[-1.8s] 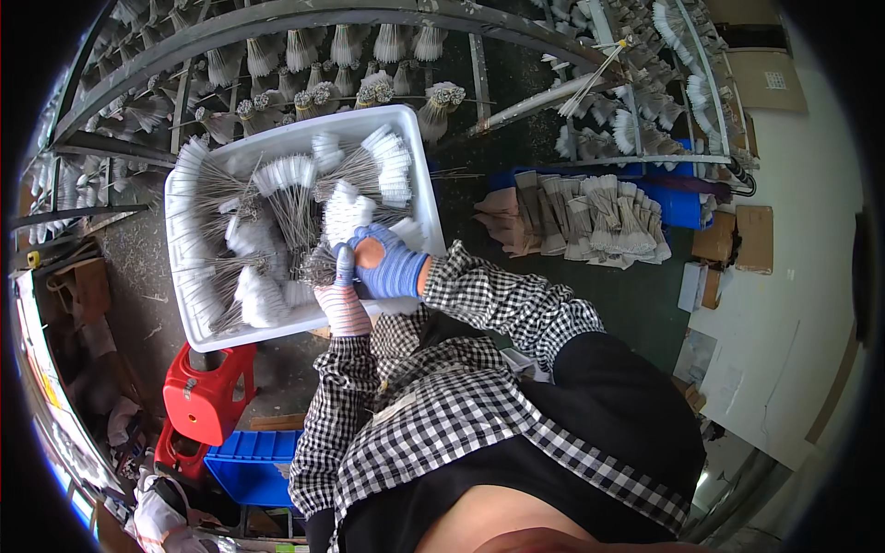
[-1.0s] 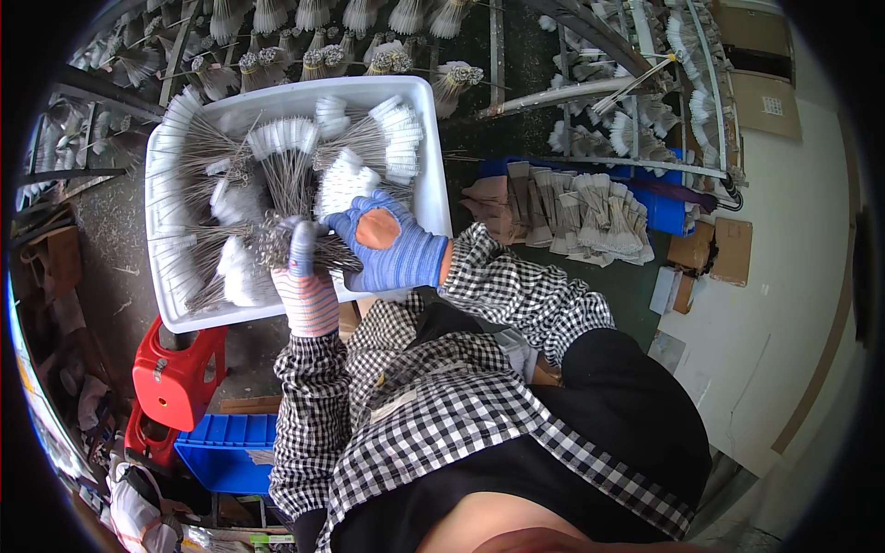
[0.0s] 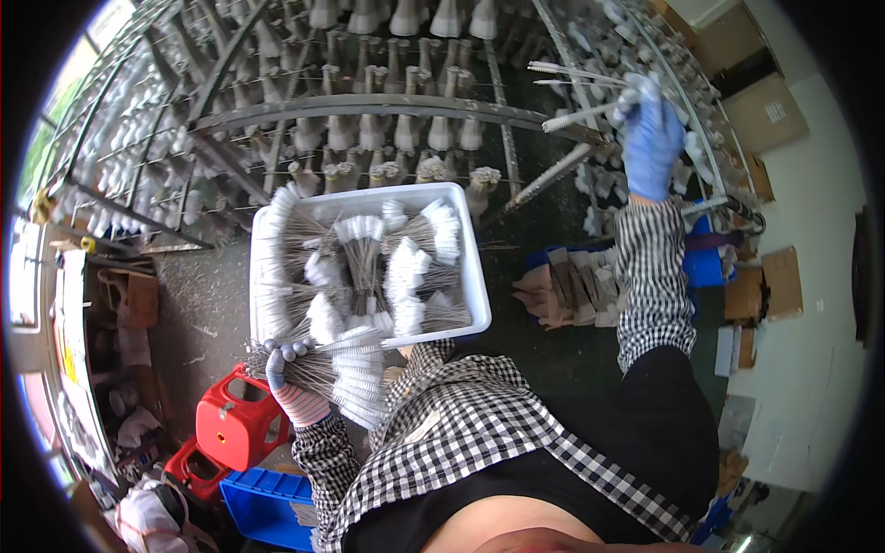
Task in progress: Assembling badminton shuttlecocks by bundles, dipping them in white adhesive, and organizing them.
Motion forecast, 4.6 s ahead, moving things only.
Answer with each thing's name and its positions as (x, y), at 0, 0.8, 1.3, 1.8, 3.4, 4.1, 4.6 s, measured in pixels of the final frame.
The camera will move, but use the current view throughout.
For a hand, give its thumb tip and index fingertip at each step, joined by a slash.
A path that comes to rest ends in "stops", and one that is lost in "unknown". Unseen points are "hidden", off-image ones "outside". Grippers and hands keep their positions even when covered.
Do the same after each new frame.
bundle of white wire brushes: (329, 376) (314, 432) (323, 427) hidden (348, 418) (309, 415) (269, 406)
small bunch of thin white brushes: (588, 94) (415, 345) (418, 344) (427, 329) (560, 131) hidden hidden
small bundle of white wire brushes: (362, 246) (362, 246) (362, 246) (362, 246) (362, 246) (362, 246) (330, 244)
left hand: (278, 352)/(277, 344) (279, 421)/(275, 415) (287, 413)/(283, 405) unknown
right hand: (645, 89)/(621, 87) (411, 326)/(405, 336) (413, 327)/(409, 336) (429, 313)/(422, 320) (553, 121)/(557, 124) (445, 237)/(452, 219) (309, 278)/(308, 269)

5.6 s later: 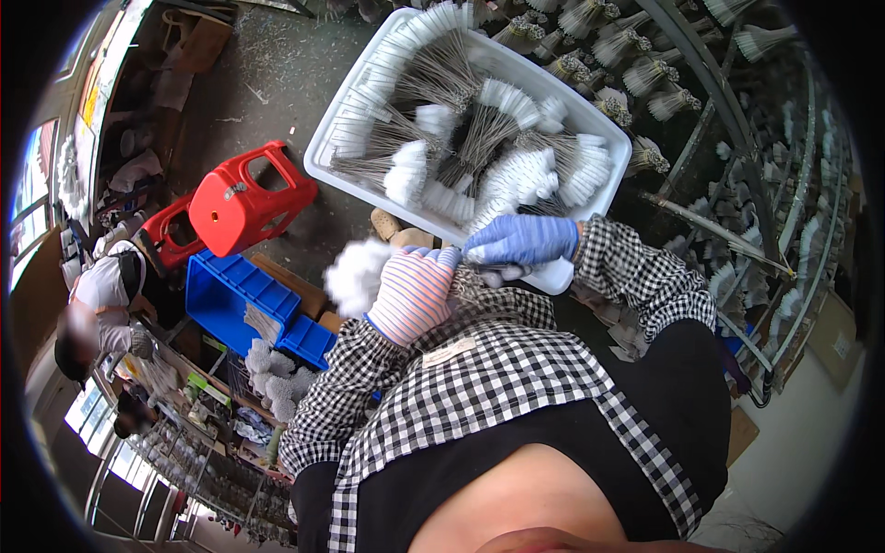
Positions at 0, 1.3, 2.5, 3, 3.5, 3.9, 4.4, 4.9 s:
bundle of white wire brushes: (387, 274) (367, 317) (431, 325) (459, 334) (424, 332) (414, 339) (353, 309) (354, 299)
large fan of white wire brushes: (431, 58) (431, 58) (431, 58) (431, 58) (431, 58) (431, 58) (431, 58) (400, 66)
left hand: (453, 294)/(449, 263) (407, 315)/(395, 289) (412, 283)/(438, 247) (437, 287)/(455, 252) (390, 297)/(419, 256) (377, 313)/(403, 259) (308, 298)/(318, 251) (310, 289)/(322, 243)
right hand: (481, 258)/(469, 259) (481, 149)/(482, 147) (417, 278)/(416, 231) (445, 307)/(434, 243) (461, 310)/(446, 305) (472, 145)/(483, 110) (425, 99)/(451, 52) (415, 104)/(443, 63)

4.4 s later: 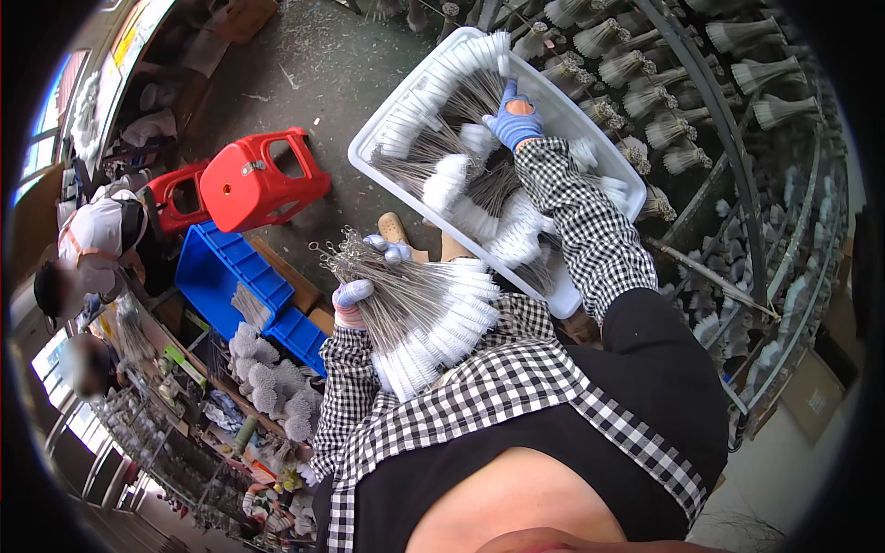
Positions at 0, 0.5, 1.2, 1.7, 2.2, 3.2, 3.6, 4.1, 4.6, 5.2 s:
bundle of white wire brushes: (412, 304) (406, 288) (345, 322) (298, 354) (291, 360) (203, 367) (198, 425) (197, 471) (169, 529) (63, 437)
large fan of white wire brushes: (473, 76) (463, 78) (468, 87) (489, 80) (535, 93) (546, 140) (301, 267) (167, 389) (149, 510) (46, 214)
left hand: (366, 286)/(381, 240) (370, 277)/(385, 232) (338, 301)/(350, 259) (309, 310)/(319, 262) (301, 302)/(313, 250) (185, 371)/(175, 345) (186, 423)/(173, 405) (195, 454)/(183, 437) (160, 479)/(137, 455) (90, 357)/(54, 343)
right hand: (484, 115)/(517, 77) (472, 118)/(504, 85) (477, 125)/(516, 91) (494, 122)/(530, 86) (528, 130)/(557, 106) (560, 218)/(588, 167) (388, 324)/(393, 266) (273, 412)/(250, 354) (248, 506)/(203, 453) (81, 209)/(85, 158)

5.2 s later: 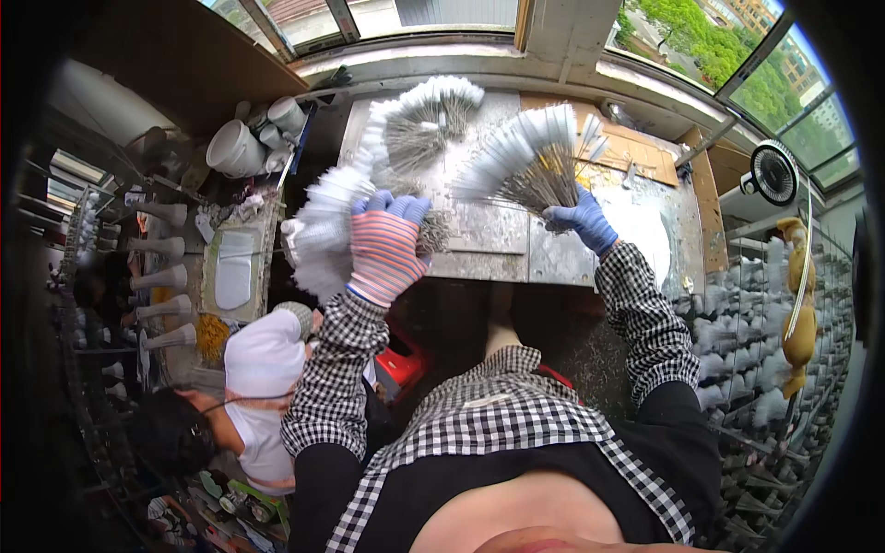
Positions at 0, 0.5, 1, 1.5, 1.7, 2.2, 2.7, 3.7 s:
bundle of white wire brushes: (353, 232) (431, 193) (451, 166) stops
large fan of white wire brushes: (532, 163) (474, 137) (494, 102) stops
red plastic stool: (553, 376) (553, 376) (553, 376) (517, 409) (516, 427) (519, 417) hidden hidden
thin glue spreading rod: hidden hidden (657, 252) (657, 252) (657, 252) (657, 252) (657, 252) (637, 245)
left hand: (424, 242)/(422, 192) (472, 261)/(477, 218) (470, 272)/(483, 228) (412, 350)/(414, 343) (381, 345)/(381, 341) (410, 362)/(403, 362) (439, 356)/(435, 353) (498, 250)/(500, 241)
right hand: (543, 199)/(546, 173) (493, 190)/(505, 151) (561, 332)/(562, 331) (553, 432)/(564, 443) (556, 457)/(561, 473) (519, 380)/(517, 387) (524, 350)/(526, 350) (643, 312)/(627, 320)

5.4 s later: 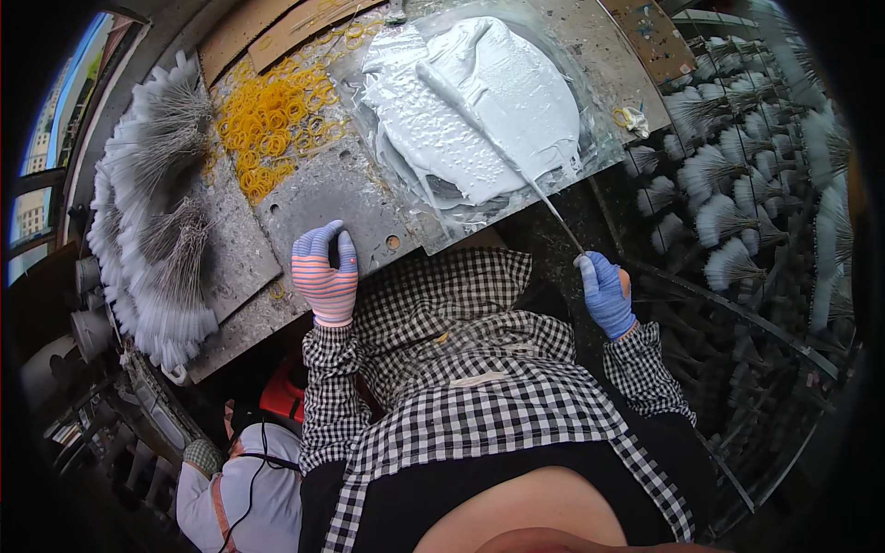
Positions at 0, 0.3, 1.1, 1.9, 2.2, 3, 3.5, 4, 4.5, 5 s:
bundle of white wire brushes: (174, 270) (174, 270) (174, 270) (174, 270) (174, 270) (174, 270) (174, 270) (174, 270) (174, 270) (240, 311)
thin glue spreading rod: (509, 163) (508, 154) (499, 151) (595, 146) stops
long metal rod: hidden hidden hidden hidden hidden (276, 18) (226, 31) (216, 1) hidden hidden
right hand: (587, 260)/(582, 260) (590, 254)/(585, 252) (582, 246)/(577, 245) (776, 105)/(784, 93) unknown

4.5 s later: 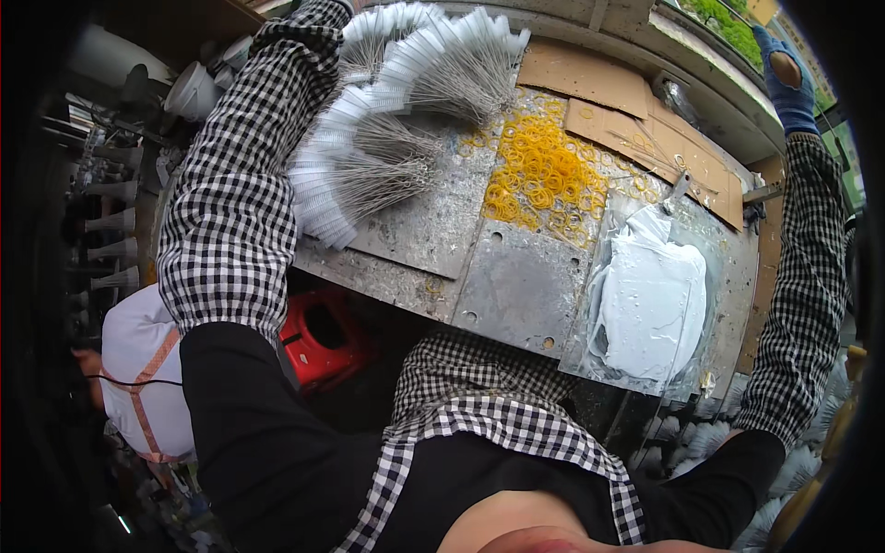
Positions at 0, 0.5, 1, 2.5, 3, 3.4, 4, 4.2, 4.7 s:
bundle of white wire brushes: (362, 173) (360, 202) (355, 252) (471, 262) (476, 231) (496, 198) (388, 240) (411, 244) (470, 230)
left hand: outside (388, 217)/(392, 189) (404, 253)/(411, 227) (526, 202)/(524, 184) (511, 220)/(512, 178) (503, 169)/(498, 165) (358, 189)/(368, 195) (349, 168)/(363, 181) (426, 183)/(428, 182)
right hand: (760, 41)/(756, 21) (480, 171)/(479, 153) (397, 204)/(378, 197) (408, 187)/(374, 115) (422, 235)/(433, 102) (474, 256)/(507, 173) (586, 420)/(602, 419) (553, 421)/(567, 420) (530, 401)/(537, 406)

